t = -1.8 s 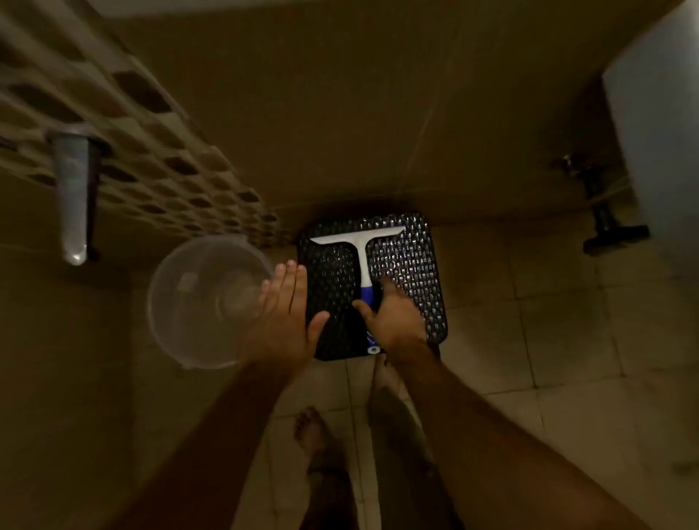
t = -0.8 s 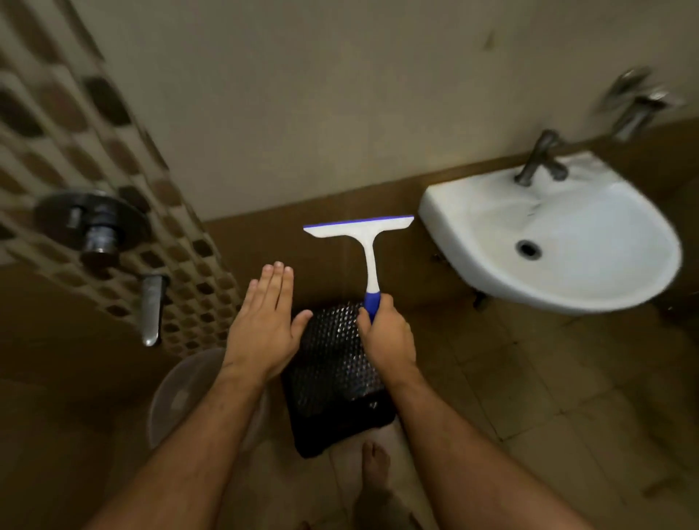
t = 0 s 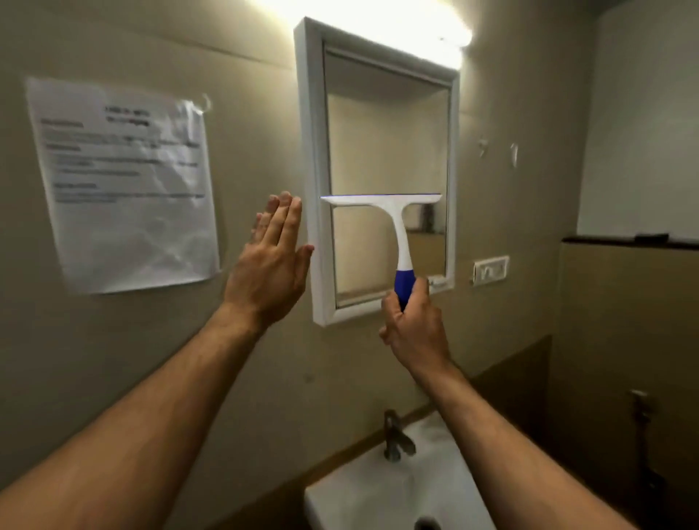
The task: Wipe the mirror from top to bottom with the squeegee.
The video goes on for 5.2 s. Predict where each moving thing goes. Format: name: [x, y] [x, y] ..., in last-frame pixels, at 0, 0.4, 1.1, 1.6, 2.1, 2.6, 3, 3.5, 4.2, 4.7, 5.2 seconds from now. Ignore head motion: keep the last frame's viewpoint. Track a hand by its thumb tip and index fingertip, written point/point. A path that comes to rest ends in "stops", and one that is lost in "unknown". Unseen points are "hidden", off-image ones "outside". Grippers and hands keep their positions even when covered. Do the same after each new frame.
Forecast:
white squeegee with blue handle: [403, 255] [423, 166] [394, 118] [395, 107] [395, 115] [392, 128] [394, 161] [396, 171] [398, 199] [395, 194] [392, 116]
left hand: [307, 241]/[293, 200] [313, 133]/[298, 93] [316, 107]/[305, 90] [315, 110]/[305, 90] [315, 110]/[304, 91] [310, 113]/[314, 131] [310, 112]/[313, 128] [309, 113]/[321, 152] [309, 124]/[317, 152] stops
right hand: [386, 288]/[396, 287] [406, 194]/[410, 186] [394, 125]/[381, 143] [394, 113]/[382, 130] [396, 124]/[383, 138] [390, 136]/[377, 150] [393, 171]/[381, 185] [393, 183]/[384, 196] [396, 209]/[386, 224] [394, 204]/[383, 219] [388, 130]/[379, 144]

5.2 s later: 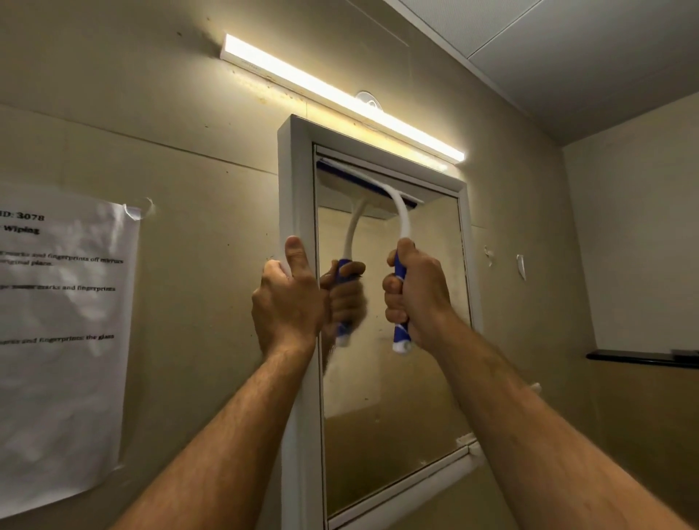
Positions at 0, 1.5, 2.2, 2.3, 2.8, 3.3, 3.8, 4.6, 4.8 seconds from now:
white squeegee with blue handle: [404, 226] [422, 325] [419, 322] [423, 358] [427, 365] [426, 345] [425, 359] [421, 228] [416, 277]
left hand: [288, 238]/[297, 270] [286, 267]/[303, 305] [284, 268]/[297, 303] [285, 268]/[301, 304] [289, 277]/[308, 319] [290, 285]/[311, 315] [289, 286]/[312, 306] [286, 205]/[286, 227] [287, 206]/[290, 233]
right hand: [400, 244]/[388, 261] [420, 342]/[409, 366] [414, 336]/[403, 361] [419, 375]/[410, 402] [422, 383]/[417, 411] [419, 358]/[413, 386] [419, 375]/[413, 403] [423, 238]/[408, 261] [421, 284]/[404, 308]

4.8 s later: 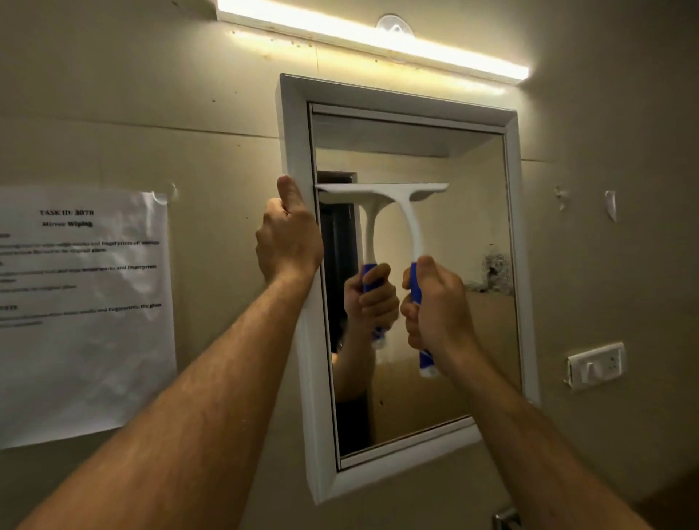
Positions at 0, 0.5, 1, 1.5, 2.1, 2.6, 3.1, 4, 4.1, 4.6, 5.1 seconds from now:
white squeegee with blue handle: [417, 245] [411, 227] [416, 212] [419, 175] [418, 198] [424, 259] [431, 322] [424, 341] [422, 365] [426, 367] [438, 393]
left hand: [280, 179]/[298, 202] [279, 180]/[298, 205] [280, 180]/[300, 209] [280, 179]/[300, 206] [281, 181]/[298, 207] [280, 182]/[304, 210] [289, 208]/[308, 234] [291, 273]/[307, 292] [291, 277]/[308, 295] [295, 353]/[310, 369] [293, 342]/[313, 360]
right hand: [424, 251]/[402, 279] [416, 234]/[390, 264] [424, 222]/[398, 253] [428, 177]/[403, 211] [428, 204]/[403, 238] [430, 264]/[408, 299] [438, 333]/[413, 363] [429, 353]/[405, 382] [429, 381]/[404, 404] [436, 377]/[412, 412] [446, 408]/[425, 438]

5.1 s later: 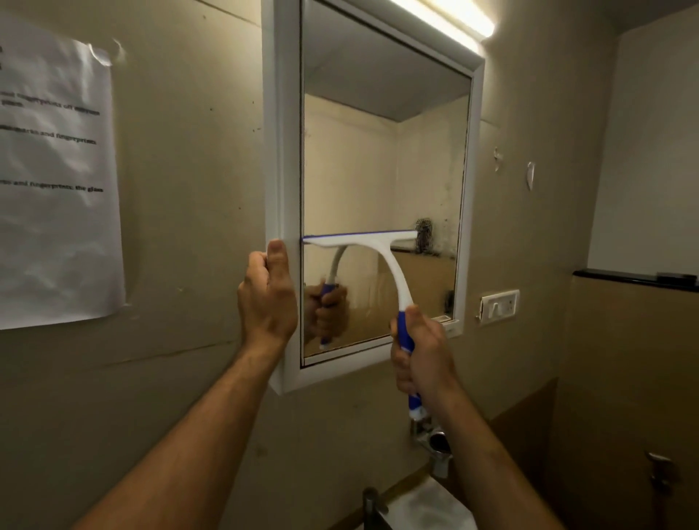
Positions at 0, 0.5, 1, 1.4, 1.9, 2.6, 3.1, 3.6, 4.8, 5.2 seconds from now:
white squeegee with blue handle: [403, 294] [401, 307] [396, 339] [392, 352] [395, 350] [397, 393] [392, 371] [397, 363] [394, 308] [396, 337]
left hand: [272, 238]/[286, 263] [274, 167]/[283, 193] [263, 173]/[281, 193] [265, 171]/[280, 191] [267, 188]/[280, 202] [267, 212]/[281, 233] [267, 211]/[280, 229] [268, 213]/[280, 232] stops
right hand: [410, 305]/[388, 332] [406, 315]/[381, 341] [402, 353]/[379, 380] [397, 367]/[374, 395] [401, 362]/[379, 391] [403, 402]/[382, 432] [397, 386]/[374, 411] [403, 380]/[382, 402] [398, 321]/[374, 347] [401, 351]/[380, 375]

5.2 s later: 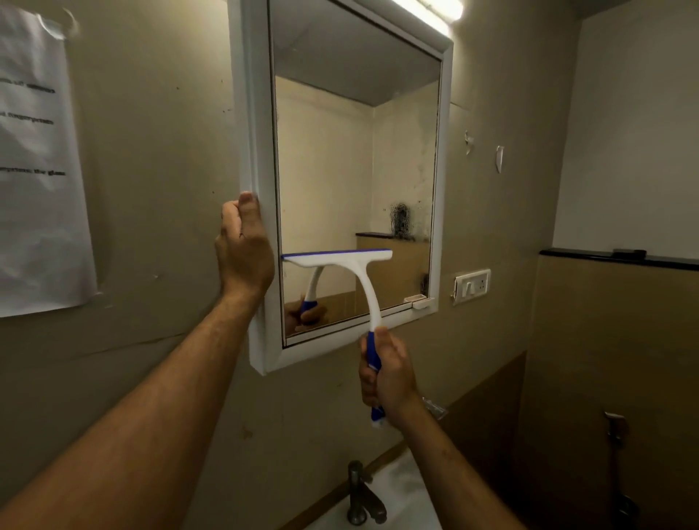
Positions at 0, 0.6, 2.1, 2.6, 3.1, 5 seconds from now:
white squeegee with blue handle: [374, 313] [372, 88] [373, 216] [373, 148] [395, 143] [439, 141]
left hand: [241, 195]/[259, 216] [227, 44]/[242, 80] [230, 49]/[253, 93] [239, 48]/[253, 94] [252, 46]/[256, 97] [249, 52]/[237, 101]
right hand: [379, 325]/[359, 349] [378, 97]/[349, 123] [379, 219]/[355, 250] [378, 156]/[356, 183] [400, 150]/[380, 179] [453, 141]/[426, 176]

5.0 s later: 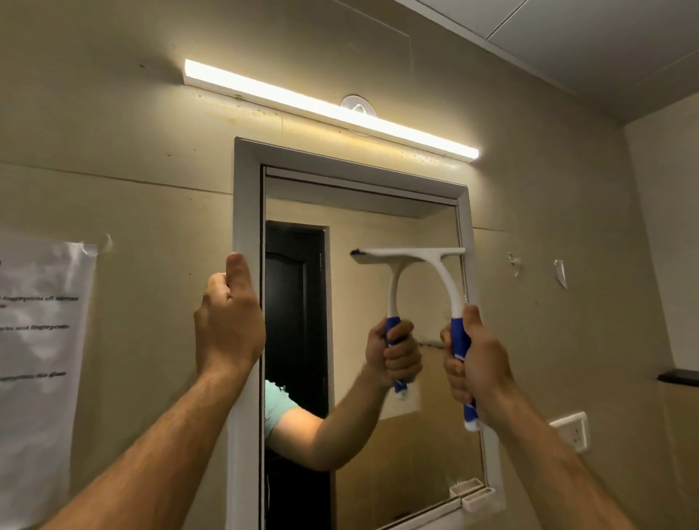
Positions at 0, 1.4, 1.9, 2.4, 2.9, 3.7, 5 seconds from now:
white squeegee with blue handle: [455, 302] [443, 271] [448, 319] [461, 362] [460, 373] [455, 387] [460, 414]
left hand: [229, 256]/[235, 284] [232, 253]/[252, 288] [231, 253]/[247, 279] [230, 251]/[246, 274] [236, 296]/[244, 317] [239, 332]/[248, 373] [237, 337]/[239, 358]
right hand: [472, 301]/[445, 343] [459, 270]/[430, 309] [463, 321]/[433, 360] [474, 369]/[449, 408] [476, 390]/[449, 445] [471, 437]/[455, 431] [477, 464]/[470, 425]

